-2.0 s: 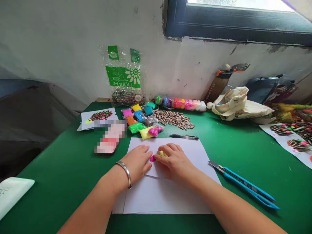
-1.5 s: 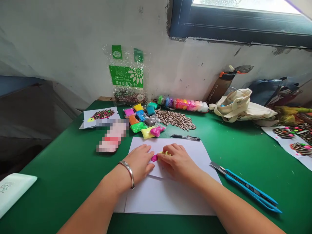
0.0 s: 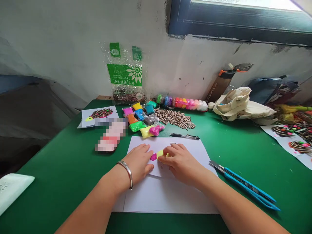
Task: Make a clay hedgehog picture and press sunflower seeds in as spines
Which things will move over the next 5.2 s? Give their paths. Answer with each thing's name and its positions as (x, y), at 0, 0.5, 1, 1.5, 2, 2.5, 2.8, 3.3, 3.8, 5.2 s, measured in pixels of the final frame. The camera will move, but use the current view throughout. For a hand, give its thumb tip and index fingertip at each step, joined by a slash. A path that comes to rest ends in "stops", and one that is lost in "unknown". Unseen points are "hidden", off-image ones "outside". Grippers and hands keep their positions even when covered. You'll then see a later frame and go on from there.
right hand: (168, 162)/(159, 162) (168, 162)/(161, 163) (172, 162)/(165, 166) (173, 161)/(165, 166) (169, 161)/(162, 162) (168, 161)/(160, 159) (171, 158)/(161, 156) (179, 149)/(165, 148) (180, 151)/(166, 150) (180, 156)/(170, 153)

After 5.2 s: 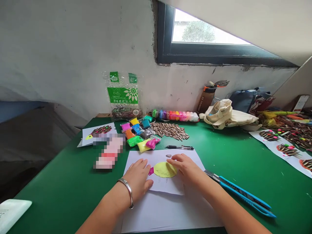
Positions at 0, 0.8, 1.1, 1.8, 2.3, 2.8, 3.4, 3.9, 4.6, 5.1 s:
small bag of black clay: (147, 133) (147, 133) (147, 133) (147, 133) (144, 134) (143, 133) (144, 150) (146, 151) (144, 148) (140, 150)
small paper with yellow and pink clay hedgehog: (165, 175) (165, 175) (165, 175) (165, 175) (165, 175) (165, 175) (165, 175) (165, 175) (165, 175) (156, 172)
small bag of magenta clay: (152, 143) (152, 143) (152, 143) (152, 143) (152, 143) (152, 143) (154, 151) (156, 160) (155, 154) (154, 135)
left hand: (150, 181)/(152, 169) (151, 181)/(154, 169) (151, 183)/(155, 167) (152, 183)/(154, 171) (149, 169)/(149, 168) (149, 169)/(147, 173) (148, 156)/(144, 141) (151, 154)/(147, 147) (147, 151)/(143, 144) (145, 150)/(142, 145)
right hand: (177, 168)/(167, 166) (179, 168)/(169, 168) (180, 168)/(169, 167) (162, 141)/(156, 141) (149, 133)/(152, 132) (149, 133)/(150, 132) (155, 147)/(154, 151) (162, 156)/(161, 148) (160, 153)/(154, 151) (156, 193)/(157, 188)

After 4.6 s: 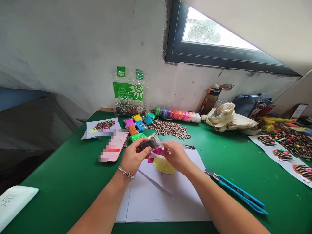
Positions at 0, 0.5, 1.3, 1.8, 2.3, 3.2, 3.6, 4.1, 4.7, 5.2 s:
small bag of black clay: (150, 144) (145, 145) (150, 149) (150, 150) (150, 150) (151, 150) (151, 150) (151, 150) (151, 150) (151, 147)
small bag of magenta clay: (158, 151) (158, 132) stops
left hand: (153, 146)/(148, 140) (149, 146)/(146, 141) (152, 151)/(150, 145) (153, 152)/(151, 146) (153, 152)/(151, 146) (153, 152)/(151, 146) (153, 152)/(151, 146) (153, 152)/(151, 146) (153, 152)/(151, 146) (153, 150)/(149, 143)
right hand: (163, 149)/(158, 148) (159, 187)/(160, 182) (160, 178)/(149, 174) (157, 175)/(153, 176) (159, 172)/(154, 174) (161, 173)/(155, 173) (166, 170)/(155, 172) (166, 172)/(156, 173) (168, 170)/(157, 172) (172, 158)/(163, 155)

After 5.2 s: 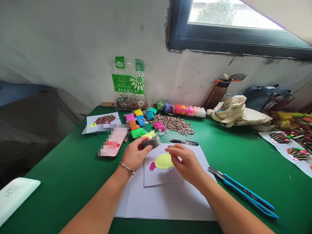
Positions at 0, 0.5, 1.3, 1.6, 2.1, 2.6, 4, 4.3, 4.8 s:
small bag of black clay: (150, 143) (159, 149) (160, 155) (160, 155) (159, 156) (160, 159) (145, 144) (145, 146) (147, 147)
left hand: (152, 146)/(149, 139) (163, 153)/(159, 144) (164, 155)/(161, 150) (165, 155)/(161, 150) (165, 156)/(161, 153) (165, 159)/(163, 156) (148, 143)/(145, 141) (147, 144)/(145, 141) (149, 142)/(149, 139)
right hand: (173, 155)/(163, 152) (174, 148)/(169, 145) (171, 151)/(168, 155) (169, 154)/(167, 157) (169, 154)/(166, 152) (172, 154)/(167, 156) (175, 143)/(174, 151) (174, 146)/(175, 149) (174, 146)/(173, 148)

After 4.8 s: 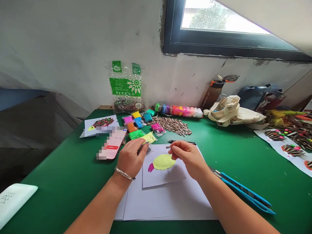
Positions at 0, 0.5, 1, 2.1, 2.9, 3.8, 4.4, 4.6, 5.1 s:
left hand: (146, 144)/(147, 141) (150, 147)/(153, 148) (152, 148)/(154, 150) (150, 147)/(152, 150) (146, 144)/(147, 148) (144, 144)/(146, 146) (143, 145)/(145, 150) stops
right hand: (172, 146)/(171, 149) (169, 149)/(170, 155) (169, 148)/(167, 155) (165, 157)/(162, 160) (164, 160)/(167, 168) (161, 163)/(161, 169) (153, 166)/(149, 170) (152, 166)/(149, 169) (156, 164)/(151, 162)

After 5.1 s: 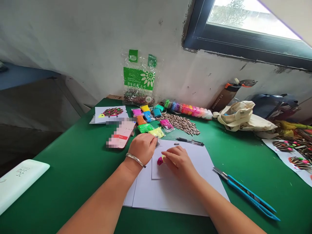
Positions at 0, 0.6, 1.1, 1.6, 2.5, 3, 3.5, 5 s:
small bag of black clay: (157, 142) (157, 142) (157, 143) (158, 143) (157, 143) (155, 141) (156, 140) (172, 156)
left hand: (155, 138)/(155, 144) (156, 138)/(155, 145) (155, 138)/(155, 145) (155, 138)/(154, 145) (155, 139)/(155, 144) (156, 142)/(156, 140) (158, 142)/(159, 135) (177, 153)/(177, 159)
right hand: (165, 157)/(160, 155) (168, 165)/(160, 165) (170, 162)/(160, 161) (169, 164)/(160, 162) (172, 161)/(162, 159) (177, 153)/(169, 149) (179, 148)/(173, 144) (182, 148)/(182, 157)

